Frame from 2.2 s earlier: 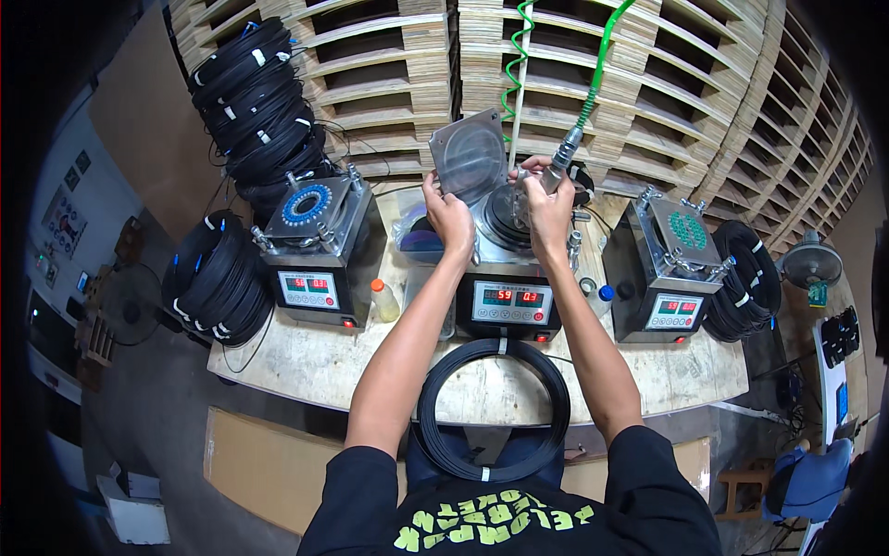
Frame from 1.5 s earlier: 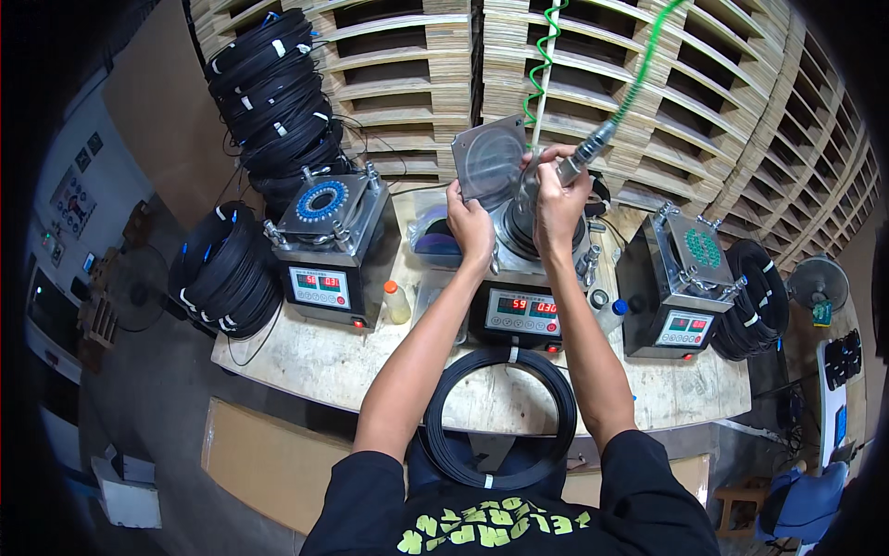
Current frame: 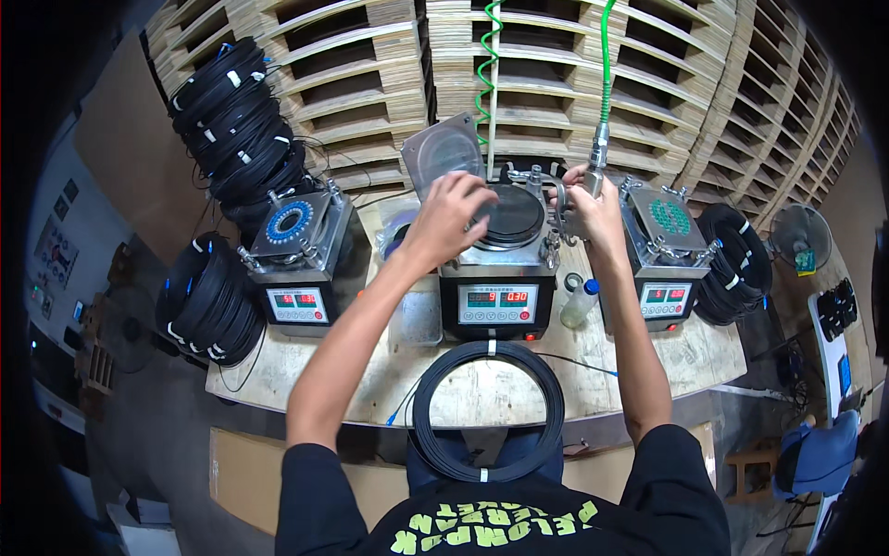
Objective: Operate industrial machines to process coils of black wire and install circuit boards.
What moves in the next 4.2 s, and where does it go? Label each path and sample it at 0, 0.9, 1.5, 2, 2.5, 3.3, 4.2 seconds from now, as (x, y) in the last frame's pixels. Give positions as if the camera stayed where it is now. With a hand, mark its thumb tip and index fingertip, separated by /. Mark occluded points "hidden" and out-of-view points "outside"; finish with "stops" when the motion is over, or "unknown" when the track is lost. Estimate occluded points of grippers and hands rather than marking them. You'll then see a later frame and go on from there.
metal air gun with green hose: (586, 188) (591, 204) (567, 177) (535, 192) (565, 201) (593, 174) (506, 133)
round black rubber pad: (511, 213) (520, 209) (494, 181) (450, 172) (459, 166) (502, 211) (508, 211)
left hand: (484, 221)/(490, 200) (504, 235)/(530, 226) (487, 219)/(503, 182) (474, 206)/(471, 167) (466, 198)/(463, 162) (477, 239)/(488, 221) (485, 202)/(484, 192)
right hand: (570, 189)/(565, 182) (574, 210)/(569, 202) (553, 177)/(551, 174) (516, 193)/(518, 188) (546, 199)/(547, 195) (579, 171)/(576, 152) (510, 123)/(515, 105)

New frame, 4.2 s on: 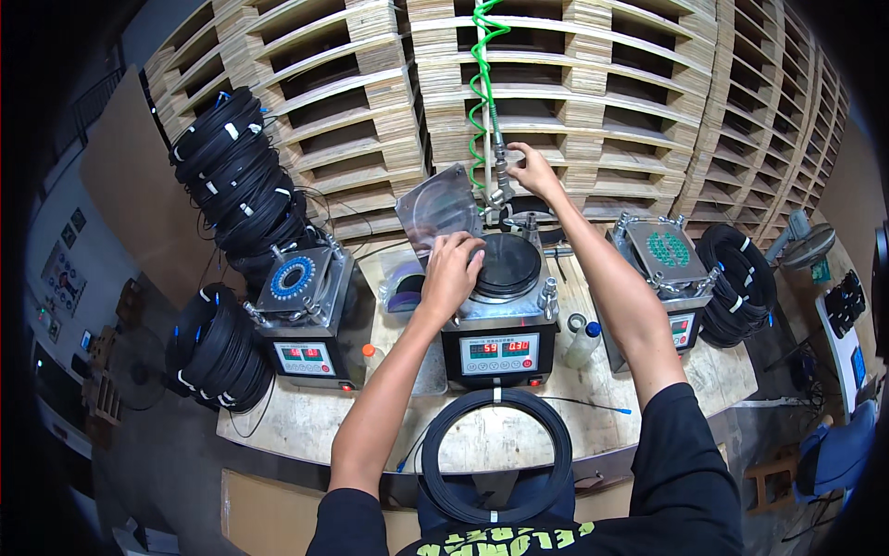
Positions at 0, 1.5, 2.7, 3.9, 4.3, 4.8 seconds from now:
clear bottle with blue cap: (583, 343) (545, 246) (519, 262) (586, 307) (587, 346) (584, 350)
left hand: (482, 254)/(481, 244) (435, 258)/(418, 244) (441, 262)/(424, 246) (431, 257)/(413, 243) (429, 256)/(404, 241) (436, 254)/(435, 251)
right hand: (504, 168)/(507, 149) (557, 265)/(546, 219) (548, 256)/(537, 240) (579, 309)/(592, 279) (576, 352)/(597, 322) (509, 212)/(503, 203)

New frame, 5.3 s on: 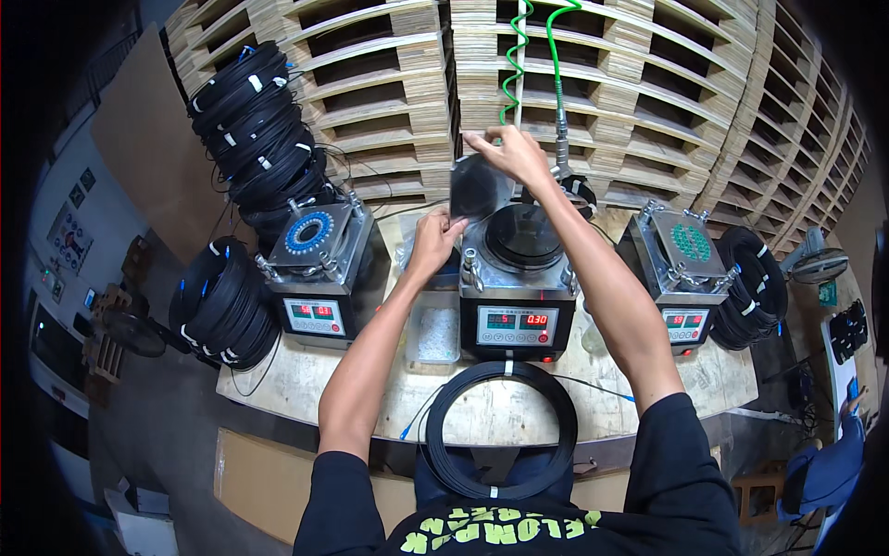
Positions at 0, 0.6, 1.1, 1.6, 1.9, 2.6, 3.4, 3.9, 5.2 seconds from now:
square metal fixture plate with green connectors: (479, 188) (524, 201) (518, 212) (520, 225) stops
left hand: (466, 226)/(455, 230) (496, 242)/(484, 174) (483, 222)/(465, 193) (484, 233)/(467, 207) (483, 236)/(467, 211) (488, 209)/(461, 171) (458, 254)/(456, 214) (497, 261)/(456, 218) (460, 391)/(444, 370)
right hand: (468, 141)/(489, 150) (564, 192)/(570, 172) (562, 219)/(566, 188) (558, 233)/(562, 204) (559, 235)/(562, 207) (546, 189)/(547, 177) (582, 247)/(587, 223) (557, 263)/(577, 242) (554, 373)/(559, 372)

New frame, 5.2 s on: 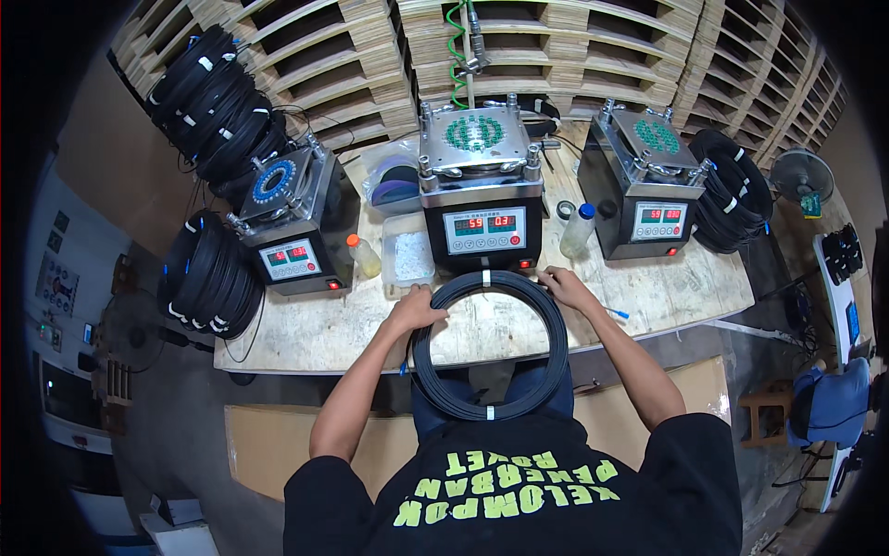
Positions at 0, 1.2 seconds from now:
right hand: (537, 283)/(542, 282) (533, 313)/(530, 281)

